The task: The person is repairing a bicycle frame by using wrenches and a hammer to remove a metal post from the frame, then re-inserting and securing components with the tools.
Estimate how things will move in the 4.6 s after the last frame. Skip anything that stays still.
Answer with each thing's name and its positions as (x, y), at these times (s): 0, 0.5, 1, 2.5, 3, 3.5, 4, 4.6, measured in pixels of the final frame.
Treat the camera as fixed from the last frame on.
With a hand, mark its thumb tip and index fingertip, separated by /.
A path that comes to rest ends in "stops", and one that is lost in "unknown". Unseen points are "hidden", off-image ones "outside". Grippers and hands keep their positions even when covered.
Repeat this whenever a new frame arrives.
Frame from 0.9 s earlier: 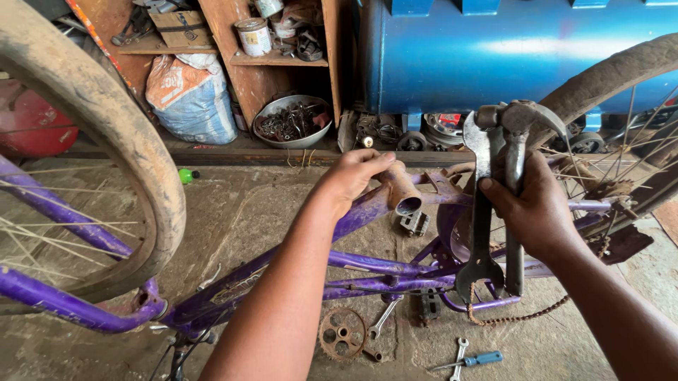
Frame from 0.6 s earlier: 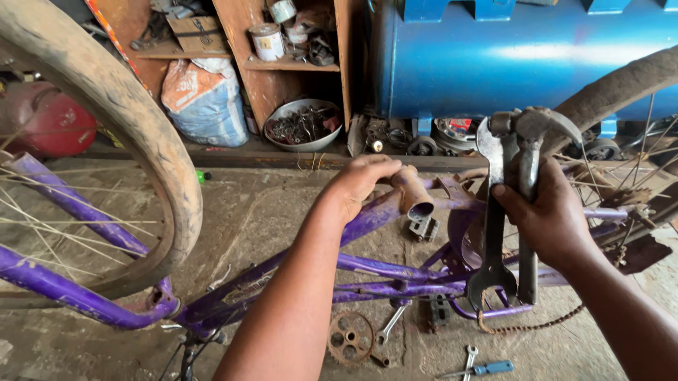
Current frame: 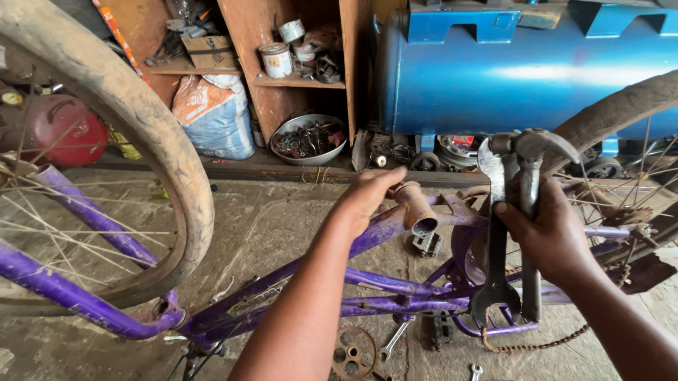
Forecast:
small rusty metal bearing ring: (405, 187) (402, 188) hidden hidden hidden hidden (402, 189) (389, 176)
left hand: (407, 177)/(406, 187) (409, 175)/(403, 186) (407, 177)/(406, 186) (410, 174)/(405, 185) (416, 178)/(408, 188) (416, 177)/(403, 192) (403, 174)/(405, 187) (385, 165)/(389, 178)

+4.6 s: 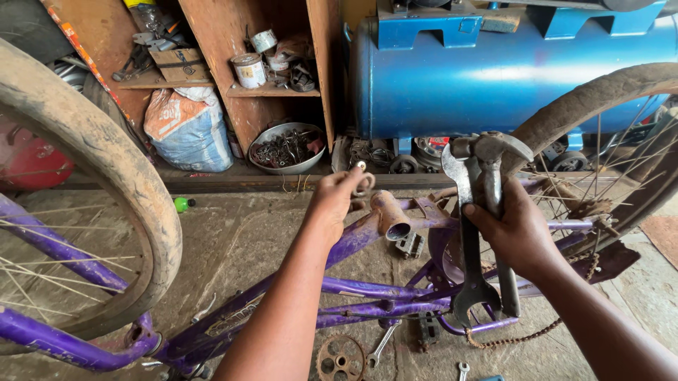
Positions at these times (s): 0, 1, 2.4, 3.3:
claw hammer and large wrench bunch: (483, 223) (199, 279) outside (437, 315)
small rusty metal bearing ring: (364, 182) (64, 328) hidden hidden
left hand: (360, 172)/(365, 183) (46, 347)/(79, 317) outside/(120, 368) (393, 232)/(364, 204)
right hand: (468, 210)/(482, 194) (182, 256)/(204, 236) (114, 375)/(131, 356) (429, 332)/(421, 306)

